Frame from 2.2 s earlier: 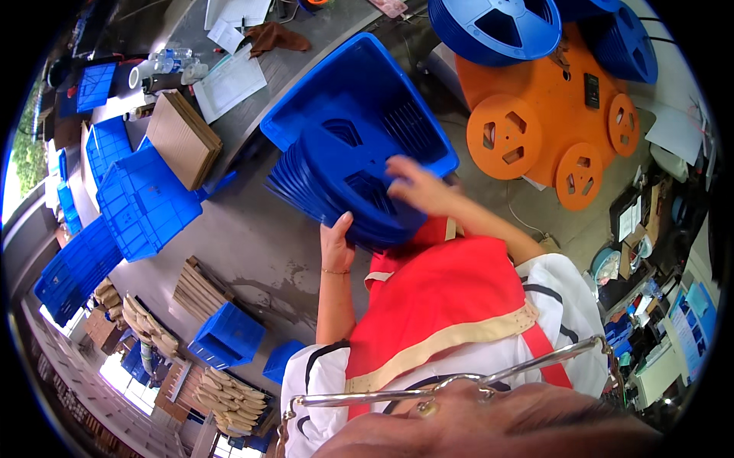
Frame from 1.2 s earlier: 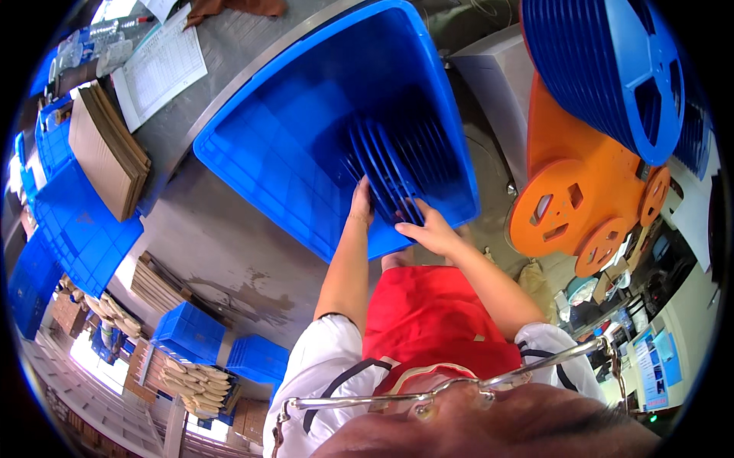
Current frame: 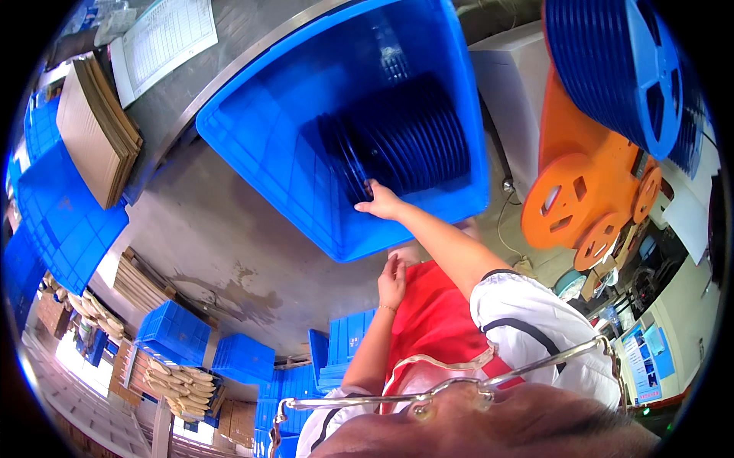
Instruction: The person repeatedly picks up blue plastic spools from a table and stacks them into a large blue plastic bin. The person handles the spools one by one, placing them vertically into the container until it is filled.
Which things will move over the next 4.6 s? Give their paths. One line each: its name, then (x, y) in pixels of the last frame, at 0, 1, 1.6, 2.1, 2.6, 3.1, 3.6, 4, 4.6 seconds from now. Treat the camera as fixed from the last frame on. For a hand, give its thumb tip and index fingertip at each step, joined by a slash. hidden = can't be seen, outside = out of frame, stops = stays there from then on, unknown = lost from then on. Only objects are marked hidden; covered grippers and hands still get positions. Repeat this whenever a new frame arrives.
stack of blue plastic spools: (358, 155) (431, 236) hidden hidden hidden hidden hidden hidden hidden
blue plastic spool: (654, 74) hidden (685, 229) (653, 387) (661, 341) hidden hidden hidden hidden
blue plastic spool: hidden hidden hidden hidden hidden (648, 69) (677, 103) (653, 168) (582, 362)
left hand: (401, 263)/(395, 254) (477, 259)/(464, 236) outside/(563, 397) outside outside/(519, 351) outside/(469, 432) (420, 449)/(442, 395) (491, 448)/(517, 344) (473, 432)/(482, 404)
right hand: (356, 204)/(366, 182) (675, 170)/(678, 161) (656, 141)/(638, 129) (623, 104)/(628, 89) (674, 209)/(675, 219) (621, 129)/(617, 111) (655, 170)/(664, 159) (661, 208)/(661, 219) (597, 101)/(600, 86)

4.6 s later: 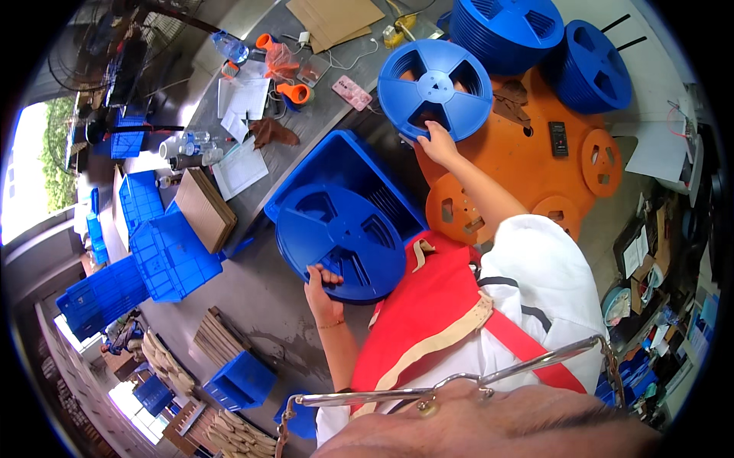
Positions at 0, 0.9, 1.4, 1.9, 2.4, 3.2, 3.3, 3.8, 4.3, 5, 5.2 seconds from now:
blue plastic spool: (436, 89) (391, 161) (343, 233) (340, 252) (349, 233) hidden hidden hidden hidden hidden hidden
blue plastic spool: hidden (436, 90) (436, 90) (423, 102) (399, 156) (337, 244) (336, 244) (343, 227) hidden hidden hidden
blue plastic spool: hidden hidden hidden (452, 88) (452, 88) (435, 95) (427, 97) (400, 148) (291, 272) (300, 279) (333, 266)
blue plastic spool: hidden hidden hidden hidden hidden hidden hidden (435, 92) (435, 92) (396, 94) (402, 125)
left hand: (305, 266)/(319, 267) (299, 250)/(325, 236) (309, 270)/(317, 267) (297, 279)/(307, 264) (314, 252)/(326, 237) (303, 287)/(309, 270) (304, 287)/(311, 270) (322, 255)/(325, 242) (336, 272)/(336, 260) (323, 286)/(327, 270) (328, 284)/(331, 270)
right hand: (421, 137)/(428, 125) (473, 166)/(463, 173) (413, 151)/(416, 144) (418, 144)/(426, 133) (477, 166)/(467, 167) (420, 146)/(423, 132) (412, 146)/(416, 136) (483, 154)/(469, 154) (424, 150)/(420, 157) (423, 127)/(425, 121) (481, 132)/(466, 136)

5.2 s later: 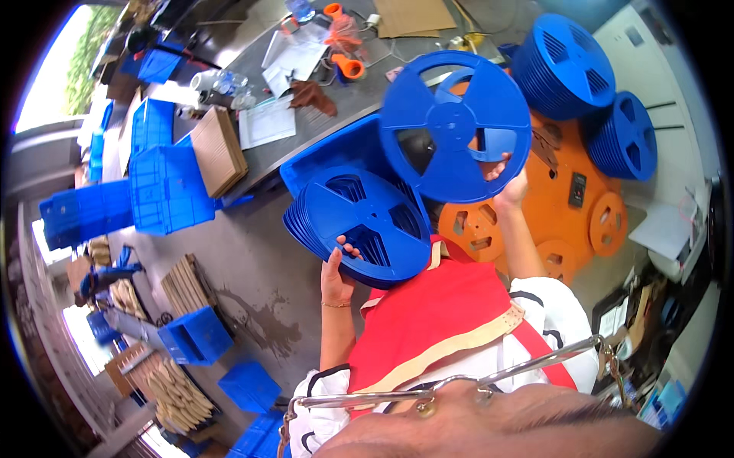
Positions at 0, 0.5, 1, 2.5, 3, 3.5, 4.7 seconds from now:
blue plastic spool: (454, 124) (375, 212) (328, 233) hidden hidden hidden hidden
blue plastic spool: (476, 114) (476, 114) (476, 114) (476, 114) (476, 114) (475, 113) (377, 171)
left hand: (336, 249)/(341, 237) (329, 253)/(332, 243) (334, 267)/(338, 261) (342, 256)/(338, 258) (349, 250)/(350, 250) (215, 211)/(249, 170) (308, 217)/(332, 212)
right hand: (519, 156)/(505, 155) (460, 196)/(438, 206) (339, 288)/(340, 264) (377, 252)/(381, 247) (449, 175)/(451, 164) (457, 147)/(465, 139) (446, 162)/(437, 168)

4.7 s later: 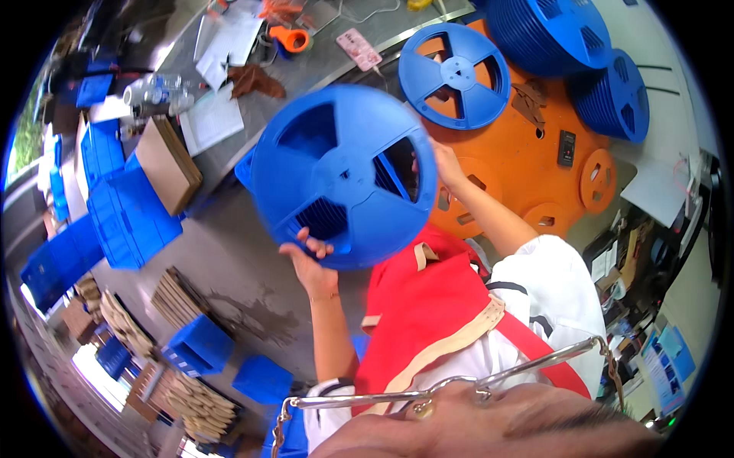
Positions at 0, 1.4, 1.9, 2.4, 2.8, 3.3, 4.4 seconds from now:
blue plastic spool: (456, 74) (362, 174) (350, 231) (345, 201) hidden hidden hidden
blue plastic spool: hidden (454, 74) (446, 82) (395, 133) (342, 191) (330, 254) hidden
blue plastic spool: hidden hidden hidden (451, 74) (451, 74) (439, 89) (334, 225)
left hand: (279, 247)/(304, 230) (323, 224)/(332, 232) (302, 251)/(319, 245) (312, 225)/(333, 216) (314, 237)/(323, 238) (310, 279)/(322, 277) (338, 249)/(348, 244)
right hand: (426, 143)/(415, 150) (441, 146)/(432, 153) (429, 131)/(436, 117) (470, 144)/(459, 145) (421, 134)/(426, 127) (438, 124)/(444, 118) (362, 245)/(367, 231)

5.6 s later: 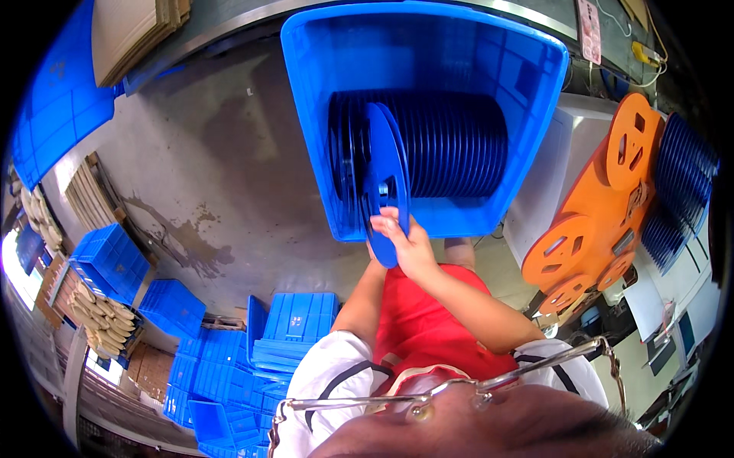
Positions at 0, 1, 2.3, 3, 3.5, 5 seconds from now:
blue plastic spool: (388, 183) (551, 185) (426, 238) (419, 247) (444, 139) (320, 81)
left hand: (394, 231)/(387, 219) (478, 183)/(488, 171) (427, 335)/(418, 332) (459, 346)/(454, 330) (425, 300)/(402, 283) (328, 190)/(327, 174)
right hand: (389, 219)/(382, 213) (549, 257)/(541, 246) (423, 352)/(420, 306) (402, 294)/(396, 267) (367, 184)/(361, 155) (463, 277)/(474, 259)

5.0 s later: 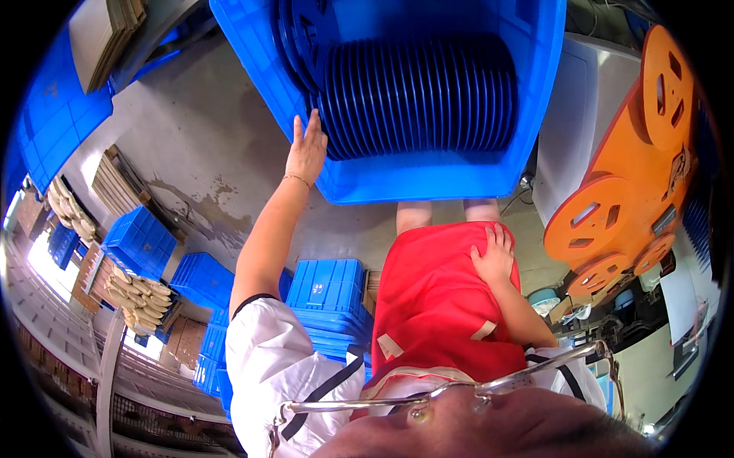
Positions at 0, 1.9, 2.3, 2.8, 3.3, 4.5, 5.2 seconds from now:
left hand: (318, 148)/(317, 131) (349, 132)/(351, 113) (363, 127)/(363, 109) (375, 123)/(377, 105) (392, 118)/(389, 100) (426, 102)/(424, 85) (441, 95)/(440, 76)

